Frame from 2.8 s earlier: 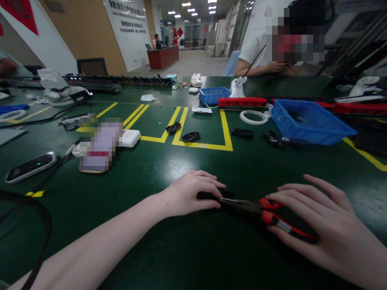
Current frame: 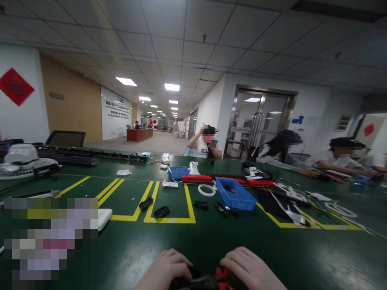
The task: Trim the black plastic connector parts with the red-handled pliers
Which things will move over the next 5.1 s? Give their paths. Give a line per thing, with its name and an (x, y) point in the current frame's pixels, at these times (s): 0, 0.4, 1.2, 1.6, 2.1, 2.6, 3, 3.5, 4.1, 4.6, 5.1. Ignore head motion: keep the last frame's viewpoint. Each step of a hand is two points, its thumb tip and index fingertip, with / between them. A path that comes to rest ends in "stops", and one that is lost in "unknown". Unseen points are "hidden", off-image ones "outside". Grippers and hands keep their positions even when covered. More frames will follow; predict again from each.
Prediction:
red-handled needle-nose pliers: (220, 281) outside (223, 285) (221, 282) (223, 275) (218, 276) stops
left hand: outside/(192, 287) (187, 287)/outside (186, 279)/(187, 287) (185, 278)/(186, 286) outside/(186, 285) outside/(183, 286) stops
right hand: outside/(218, 270) outside/(218, 269) outside/(221, 263) outside/(219, 262) (230, 282)/(221, 255) (225, 283)/(217, 258) (224, 285)/(215, 261) (223, 287)/(216, 263) (222, 288)/(215, 267) (224, 289)/(218, 268) (224, 288)/(217, 265)

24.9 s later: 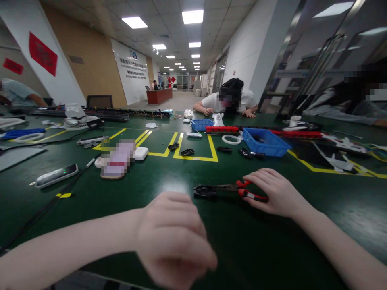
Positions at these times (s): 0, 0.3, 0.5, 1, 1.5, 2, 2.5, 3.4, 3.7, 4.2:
red-handled needle-nose pliers: (240, 188) (248, 184) (249, 186) (246, 188) (245, 192) (240, 194) (236, 195) (237, 197) stops
left hand: (206, 236)/(215, 239) (210, 192)/(215, 187) (209, 195)/(213, 194) (209, 195)/(211, 195) (209, 197)/(212, 191) (207, 195)/(206, 192) (206, 196)/(206, 195) unknown
right hand: (248, 195)/(244, 181) (254, 190)/(251, 177) (255, 190)/(249, 177) (253, 192)/(246, 178) (251, 197)/(244, 180) (246, 201)/(239, 179) (241, 201)/(236, 184) (243, 202)/(239, 186) stops

